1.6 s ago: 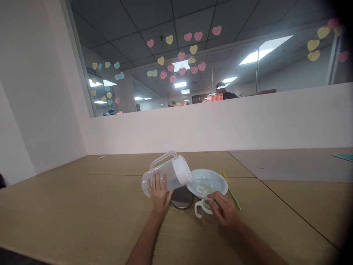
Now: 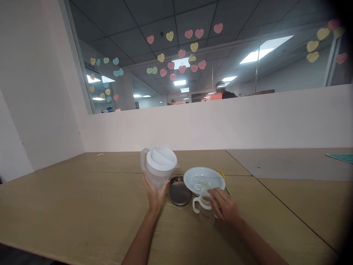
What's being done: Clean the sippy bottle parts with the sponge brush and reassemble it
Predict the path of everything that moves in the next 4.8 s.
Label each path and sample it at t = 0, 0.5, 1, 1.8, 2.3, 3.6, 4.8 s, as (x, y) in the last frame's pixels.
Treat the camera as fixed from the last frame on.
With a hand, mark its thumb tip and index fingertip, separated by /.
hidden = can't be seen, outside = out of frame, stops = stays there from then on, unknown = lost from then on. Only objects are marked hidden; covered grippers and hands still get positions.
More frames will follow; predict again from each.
translucent pitcher with white lid: (159, 168) (154, 173) stops
yellow sponge brush with green handle: (228, 188) (228, 188) (226, 187) (239, 175) (215, 175) (212, 176) (215, 171)
thin straw with white weighted ball: hidden hidden hidden (202, 181) (198, 171) (175, 191) hidden
clear dome cap: hidden (203, 180) (203, 180) (203, 180) (203, 180) (203, 180) (196, 162)
left hand: (167, 179)/(145, 171) (162, 177)/(141, 173) (191, 184)/(197, 179) (199, 179)/(205, 179) (199, 166)/(202, 170) (182, 178)/(179, 178) (198, 159)/(196, 155)
right hand: (211, 198)/(208, 192) (233, 178)/(234, 176) (226, 191)/(229, 195) (240, 182)/(239, 183) (225, 185)/(224, 185) (222, 185)/(223, 188) (224, 181)/(226, 183)

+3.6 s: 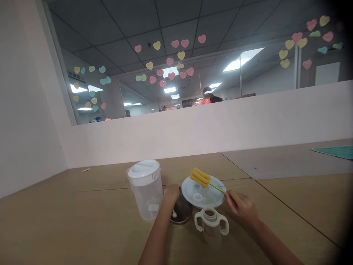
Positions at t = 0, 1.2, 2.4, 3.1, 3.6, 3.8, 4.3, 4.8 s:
yellow sponge brush with green handle: (214, 186) (217, 180) (219, 182) (220, 181) (217, 185) stops
clear dome cap: (205, 191) (195, 172) (178, 203) (177, 200) stops
clear silicone nipple: (209, 198) (209, 198) (209, 198) (208, 198) (199, 180) (184, 193) (180, 207) (180, 207)
left hand: (181, 191)/(178, 190) (196, 168)/(193, 163) (180, 201)/(185, 190) (209, 199)/(209, 195) (195, 175)/(195, 173) (184, 190)/(186, 189) (179, 205)/(182, 201) (197, 199)/(199, 197)
right hand: (226, 195)/(227, 198) (228, 190)/(229, 192) (231, 192)/(233, 193) (230, 190)/(233, 192) (230, 193)/(233, 197) stops

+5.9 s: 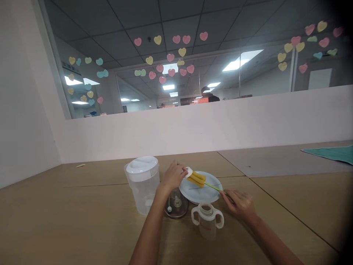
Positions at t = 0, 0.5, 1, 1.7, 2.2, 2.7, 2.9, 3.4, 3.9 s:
clear sippy bottle with white handles: (207, 220) (207, 220) (207, 220) (207, 220) (212, 222) (187, 173) (185, 171) (184, 173) (193, 178)
yellow sponge brush with green handle: (211, 186) (213, 183) (213, 183) (212, 183) (216, 179) (220, 180) (217, 180) (210, 185) (210, 182)
white screw collar ring: (189, 172) (175, 198) (175, 194) (177, 203) stops
left hand: (187, 171)/(187, 172) (175, 201)/(174, 197) (175, 197)/(174, 196) (182, 201)/(182, 190) (212, 228)/(217, 207) (194, 182)/(192, 164) (189, 178)/(191, 164) (185, 173)/(194, 169) (195, 177)/(206, 172)
right hand: (222, 193)/(224, 195) (225, 190)/(228, 193) (224, 191)/(227, 193) (225, 190)/(227, 193) (227, 188)/(230, 190) (232, 188)/(231, 190) (229, 189)/(229, 190) (219, 192)/(221, 192) (221, 189)/(222, 189)

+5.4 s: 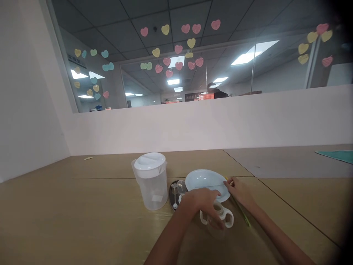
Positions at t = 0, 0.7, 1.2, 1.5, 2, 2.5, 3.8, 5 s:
yellow sponge brush with green handle: (238, 205) (237, 192) stops
thin straw with white weighted ball: (175, 199) (178, 194) (180, 190) (190, 191) (194, 194) (195, 199) (191, 195) (197, 172)
clear silicone nipple: hidden hidden (186, 182) (194, 184) (199, 187) (200, 190) hidden (205, 168)
thin wire straw brush: (208, 186) (204, 183) (202, 178) (211, 179) (211, 181) (204, 186) hidden hidden
left hand: (224, 228)/(223, 196) (177, 198)/(178, 198) (181, 184)/(182, 181) (196, 185)/(198, 183) (201, 188)/(204, 185) (202, 190)/(205, 195) (198, 187)/(203, 193) (207, 168)/(211, 174)
right hand: (226, 181)/(228, 185) (206, 173)/(208, 176) (202, 166)/(206, 179) (221, 158)/(223, 182) (213, 161)/(222, 180) (197, 177)/(196, 177) (192, 179)/(192, 181) (206, 164)/(211, 174)

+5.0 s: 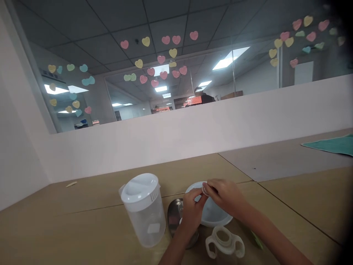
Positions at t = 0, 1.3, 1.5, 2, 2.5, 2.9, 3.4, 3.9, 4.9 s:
thin straw with white weighted ball: (197, 199) (212, 193) (201, 201) (202, 211) (197, 212) (193, 214) (214, 226) hidden hidden
clear silicone nipple: (205, 189) (229, 186) (214, 194) (212, 208) (211, 215) (194, 201) (219, 213) (228, 235) (219, 237)
thin wire straw brush: hidden (265, 179) (302, 160) (223, 199) (220, 205) (219, 205) (225, 205) (220, 207) (217, 211)
left hand: (207, 190)/(212, 195) (221, 189)/(224, 189) (209, 194)/(214, 191) (205, 206)/(210, 200) (204, 214)/(210, 211) (197, 204)/(202, 199) (221, 218)/(227, 219) (230, 241)/(234, 231) (186, 217)/(184, 223)
right hand: (206, 185)/(213, 196) (277, 160)/(300, 181) (327, 150)/(335, 174) (237, 200)/(235, 204) (234, 206)/(238, 216) (235, 204)/(240, 216) (235, 202)/(242, 216) (234, 207)/(241, 218) (237, 204)/(240, 214)

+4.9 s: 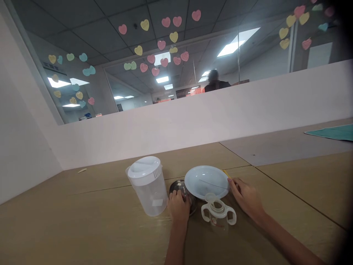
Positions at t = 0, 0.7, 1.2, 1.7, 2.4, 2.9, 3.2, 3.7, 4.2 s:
clear sippy bottle with white handles: (218, 216) (218, 216) (218, 216) (209, 214) stops
clear silicone nipple: (211, 198) (211, 198) (211, 198) (214, 196) (218, 193) (214, 195) stops
white screw collar ring: (184, 198) (261, 258) (243, 233) (205, 198) (218, 201) (214, 202) stops
left hand: (185, 192)/(183, 197) (238, 238)/(238, 241) (221, 216)/(223, 224) (221, 224)/(207, 197) (217, 220)/(210, 202) (215, 219)/(209, 200) (215, 220)/(210, 202) (216, 219)/(208, 201) (213, 222)/(210, 205)
right hand: (230, 179)/(232, 188) (260, 259)/(239, 223) (230, 226)/(231, 216) (203, 196)/(202, 189) (221, 204)/(220, 193) (217, 204)/(218, 196) (220, 205)/(221, 203) (224, 213)/(220, 208) (212, 204)/(211, 195)

